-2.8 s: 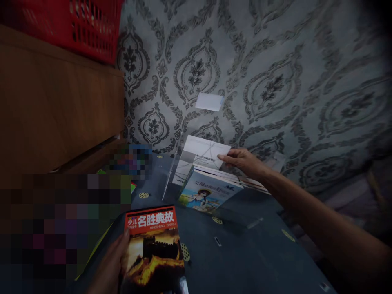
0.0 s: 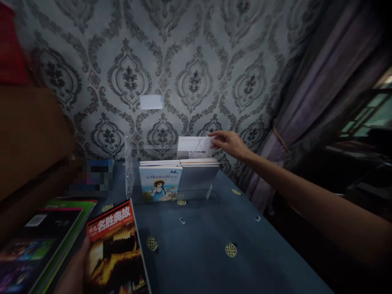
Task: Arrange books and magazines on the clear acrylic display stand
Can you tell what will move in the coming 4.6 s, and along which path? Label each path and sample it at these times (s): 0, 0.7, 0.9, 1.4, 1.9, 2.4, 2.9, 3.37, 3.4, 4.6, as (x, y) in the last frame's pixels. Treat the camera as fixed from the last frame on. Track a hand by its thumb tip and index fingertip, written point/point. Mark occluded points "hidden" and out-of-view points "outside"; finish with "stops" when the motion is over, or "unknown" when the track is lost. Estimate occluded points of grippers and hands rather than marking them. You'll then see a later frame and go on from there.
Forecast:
red book with Great Wall cover: hidden (115, 260) (118, 257) (125, 253) (138, 228) (138, 238) (140, 250) (135, 261) (135, 259) (138, 226)
right hand: (211, 140)/(209, 136) (120, 245)/(118, 242) (130, 236)/(126, 234) (143, 233)/(135, 232) (157, 222)/(149, 219) (152, 224)/(147, 218) (149, 233)/(150, 220) (142, 243)/(147, 226) (142, 243)/(147, 226) (154, 219)/(155, 204)

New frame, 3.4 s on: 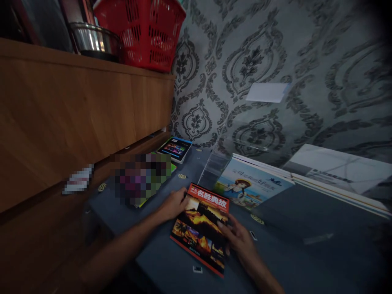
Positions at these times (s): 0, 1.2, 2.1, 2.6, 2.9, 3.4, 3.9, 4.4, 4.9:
red book with Great Wall cover: (202, 227) (227, 206) (375, 189) (326, 122) (301, 137) (331, 124) (323, 116) (271, 133) (255, 139)
left hand: (191, 198)/(191, 198) (209, 182)/(212, 178) (223, 175)/(222, 167) (226, 179)/(227, 167) (224, 179)/(226, 167) (241, 143)/(247, 141) (262, 119)/(268, 118) (235, 133)/(238, 133) (226, 140)/(226, 139)
right hand: (215, 220)/(215, 212) (251, 212)/(246, 199) outside (346, 132)/(356, 124) (321, 142)/(324, 138) (351, 134)/(356, 124) (342, 126)/(341, 118) (291, 135)/(290, 130) (273, 142)/(272, 139)

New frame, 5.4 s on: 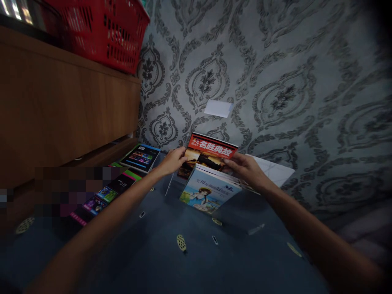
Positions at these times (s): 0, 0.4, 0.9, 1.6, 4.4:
left hand: (187, 158)/(187, 158) (185, 155)/(190, 151) (179, 151)/(184, 147) (180, 165)/(180, 157) unknown
right hand: (221, 162)/(220, 158) (218, 166)/(215, 162) (215, 163)/(210, 162) (214, 165)/(210, 166) (228, 166)/(225, 162)

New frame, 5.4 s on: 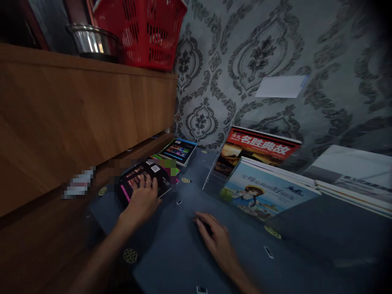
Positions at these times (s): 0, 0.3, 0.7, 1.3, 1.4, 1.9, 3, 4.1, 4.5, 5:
magenta book with purple starburst cover: (144, 180) (157, 198) (188, 241) (186, 240) (186, 241) (186, 250) outside (203, 270) (202, 272) (200, 268)
left hand: (157, 197)/(155, 178) (165, 214)/(171, 197) (197, 268)/(206, 246) (191, 250)/(182, 215) (186, 244)/(175, 211) (181, 243)/(172, 214) outside (186, 214)/(187, 212) (227, 238)/(231, 233) (192, 233)/(193, 211)
right hand: (198, 220)/(193, 214) (196, 223)/(192, 202) (219, 266)/(206, 242) (194, 225)/(196, 207) (205, 231)/(208, 211) (202, 276)/(215, 243) outside (216, 256)/(216, 233) outside/(220, 290) (201, 237)/(200, 219)

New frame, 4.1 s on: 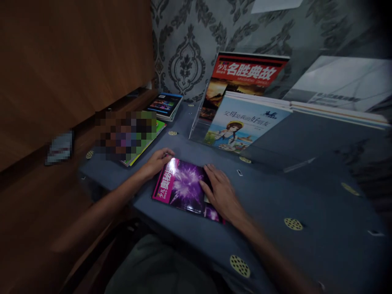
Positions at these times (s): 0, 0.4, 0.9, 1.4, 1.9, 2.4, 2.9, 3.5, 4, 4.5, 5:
magenta book with purple starburst cover: (190, 189) (188, 191) (187, 191) (191, 190) (190, 187) (201, 172) (205, 161) (205, 162) (205, 163) (205, 163) (211, 158)
left hand: (174, 157)/(175, 156) (210, 169)/(214, 165) (181, 170)/(181, 155) (185, 214)/(186, 182) (179, 175)/(176, 160) (189, 151)/(190, 154) (187, 132)/(193, 141) (187, 134)/(196, 142) (188, 135)/(198, 140) (189, 135)/(198, 140) (184, 147)/(190, 150)
right hand: (200, 181)/(202, 167) (205, 211)/(203, 199) (189, 172)/(188, 160) (194, 170)/(195, 159) (196, 197)/(194, 179) (214, 173)/(215, 160) (222, 159)/(213, 156) (229, 159)/(218, 156) (230, 158)/(219, 156) (234, 160)/(219, 156) (228, 168)/(217, 164)

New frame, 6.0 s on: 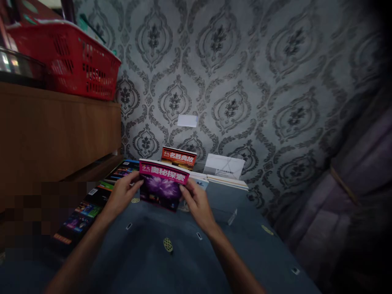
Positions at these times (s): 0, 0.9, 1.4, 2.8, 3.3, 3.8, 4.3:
white book with grey line pattern: (224, 168) (224, 168) (220, 167) (170, 166) (170, 164) (175, 163) (176, 163)
magenta book with purple starburst cover: (162, 185) (167, 183) (152, 169) (131, 166) stops
left hand: (144, 179)/(148, 175) (153, 176)/(154, 172) (141, 168)/(139, 166) (118, 167)/(117, 165) stops
right hand: (180, 184)/(173, 176) (191, 181)/(181, 177) (229, 163)/(224, 157) (179, 155)/(179, 154) (179, 153)/(178, 152) (186, 152)/(192, 145) (187, 155)/(189, 153)

